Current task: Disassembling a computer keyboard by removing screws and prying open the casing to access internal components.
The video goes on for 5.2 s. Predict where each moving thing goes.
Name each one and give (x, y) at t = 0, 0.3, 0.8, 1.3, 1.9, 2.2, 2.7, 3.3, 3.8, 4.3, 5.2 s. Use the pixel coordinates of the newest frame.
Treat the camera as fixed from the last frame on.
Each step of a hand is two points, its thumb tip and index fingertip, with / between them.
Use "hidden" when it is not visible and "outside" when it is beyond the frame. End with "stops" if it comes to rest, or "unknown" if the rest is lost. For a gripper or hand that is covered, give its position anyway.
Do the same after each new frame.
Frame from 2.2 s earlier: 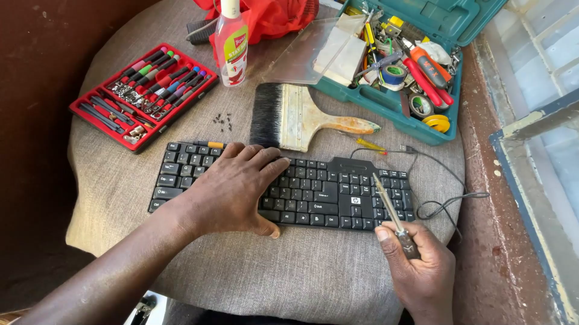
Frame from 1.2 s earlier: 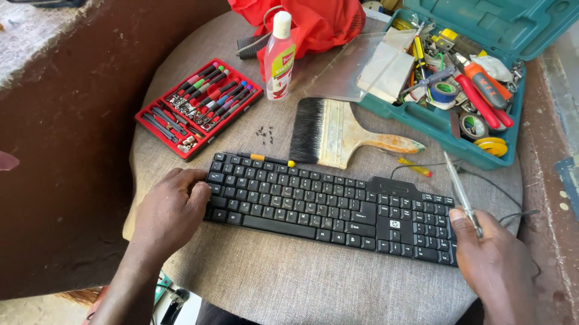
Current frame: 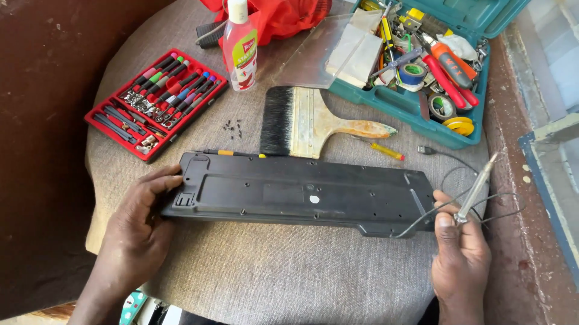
black computer keyboard: (303, 191) (305, 200) (306, 203) (302, 203) (298, 201) stops
clear-handled tester screwdriver: (470, 200) (461, 217) (472, 292) (437, 302) (431, 297) stops
left hand: (163, 224)/(181, 181) (170, 238)/(193, 183) (287, 244)/(288, 184) (317, 243)/(333, 184) (321, 237)/(333, 186) (324, 233)/(332, 187) stops
right hand: (442, 217)/(437, 208) (440, 232)/(435, 219) (483, 312)/(473, 291) outside/(437, 290) (441, 319)/(429, 284) (445, 319)/(432, 283) (446, 320)/(434, 285) (446, 321)/(435, 286) (452, 322)/(440, 285) (451, 323)/(440, 287) (444, 320)/(433, 284)

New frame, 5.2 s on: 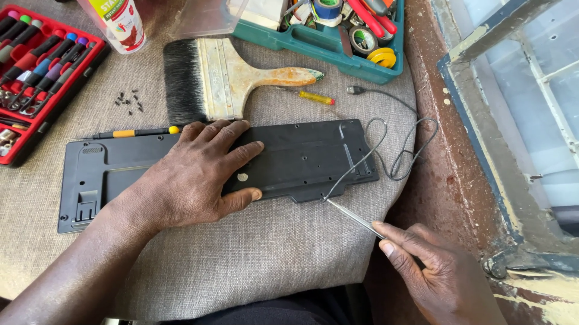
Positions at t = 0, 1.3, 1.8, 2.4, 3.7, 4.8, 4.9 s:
clear-handled tester screwdriver: (375, 231) (370, 225) (371, 218) (356, 239) (385, 223) (439, 183) (419, 187)
left hand: (260, 197)/(259, 145) (260, 198)/(260, 146) (259, 198)/(259, 146) (259, 197)/(259, 145) (265, 209)/(260, 130) (287, 200)/(281, 161) (293, 197)/(296, 177)
right hand: (387, 250)/(375, 220) (385, 241)/(367, 216) (386, 231)/(369, 212) (363, 257)/(357, 230) (392, 235)/(389, 221) (497, 148)/(526, 68) (463, 218)/(506, 154)

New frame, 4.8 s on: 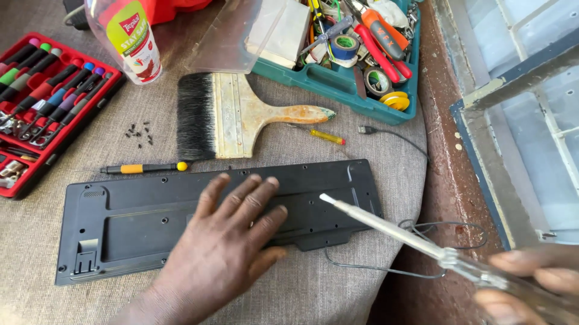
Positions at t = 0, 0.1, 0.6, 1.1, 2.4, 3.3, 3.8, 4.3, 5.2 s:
black computer keyboard: (223, 216) (223, 216) (226, 215) (223, 217) (220, 220) (238, 213) (237, 213) (229, 211) (226, 213)
clear-handled tester screwdriver: (448, 258) (426, 256) (394, 249) (384, 237) (358, 247) (353, 244) (363, 255) (328, 237) (333, 230)
left hand: (287, 254)/(283, 213) (294, 254)/(298, 234) (300, 273)/(301, 253) (309, 277)/(302, 248) (304, 280)/(300, 258) (297, 277)/(295, 266) (293, 270)/(295, 248) (295, 278)/(298, 263) (298, 282)/(302, 251)
right hand: (512, 234)/(544, 151) (472, 299)/(520, 238) (423, 266)/(425, 230) (395, 255)/(431, 195) (364, 278)/(378, 234) (401, 245)/(386, 271) (384, 266)/(389, 255) (394, 256)/(372, 278) (393, 228)/(343, 236)

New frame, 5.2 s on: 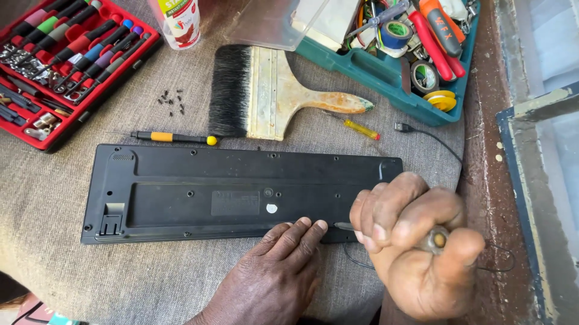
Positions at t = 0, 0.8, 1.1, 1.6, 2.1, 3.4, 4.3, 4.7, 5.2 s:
clear-handled tester screwdriver: (391, 233) (401, 222) (411, 226) (409, 224) (406, 222) (431, 230) (479, 229) (489, 240) (468, 229)
right hand: (475, 243)/(399, 241) (479, 232)/(419, 208) (538, 252)/(414, 210) (472, 230)/(419, 210) (490, 207)/(398, 222) (562, 225)/(424, 198) outside/(518, 217) outside/(545, 230) outside/(509, 218)

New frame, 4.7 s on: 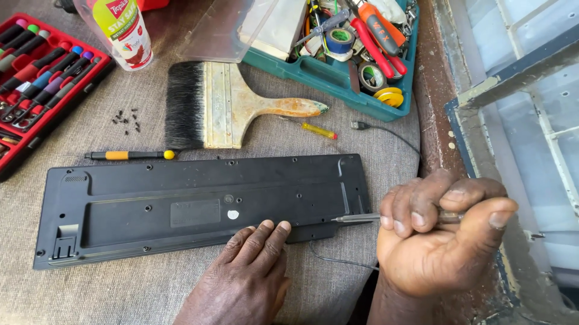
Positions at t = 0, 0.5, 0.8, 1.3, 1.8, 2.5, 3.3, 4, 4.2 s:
clear-handled tester screwdriver: (407, 218) (390, 211) (376, 206) (372, 213) (377, 219) (379, 197) (375, 204) (372, 215) (369, 203)
left hand: (287, 278)/(286, 242) (286, 278)/(284, 243) (286, 277)/(286, 242) (288, 273)/(281, 258) (287, 277)/(284, 247) stops
right hand: (505, 211)/(452, 202) (473, 205)/(425, 196) (423, 200)/(401, 184) (441, 212)/(395, 227) (464, 239)/(386, 239) (444, 190)/(385, 215) (423, 194)/(383, 205) (434, 192)/(384, 232) (418, 194)/(378, 194)

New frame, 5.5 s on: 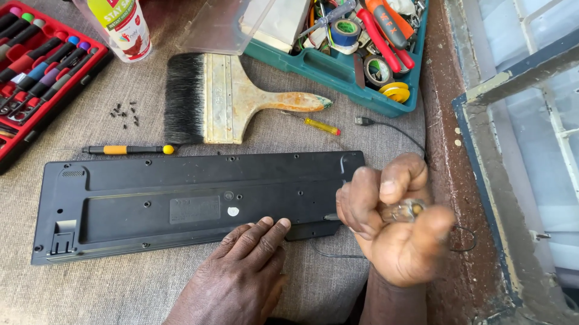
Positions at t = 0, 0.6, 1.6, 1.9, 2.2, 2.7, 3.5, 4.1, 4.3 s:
clear-handled tester screwdriver: (378, 213) (384, 212) (396, 209) (396, 209) (392, 213) (397, 212) (398, 216) (398, 214) (410, 225)
right hand: (443, 219)/(388, 201) (453, 182)/(389, 225) (482, 210)/(402, 186) (502, 215)/(394, 176) (470, 190)/(402, 219) (517, 247)/(388, 182) (506, 223)/(403, 199) (489, 200)/(403, 210) (529, 240)/(411, 188)

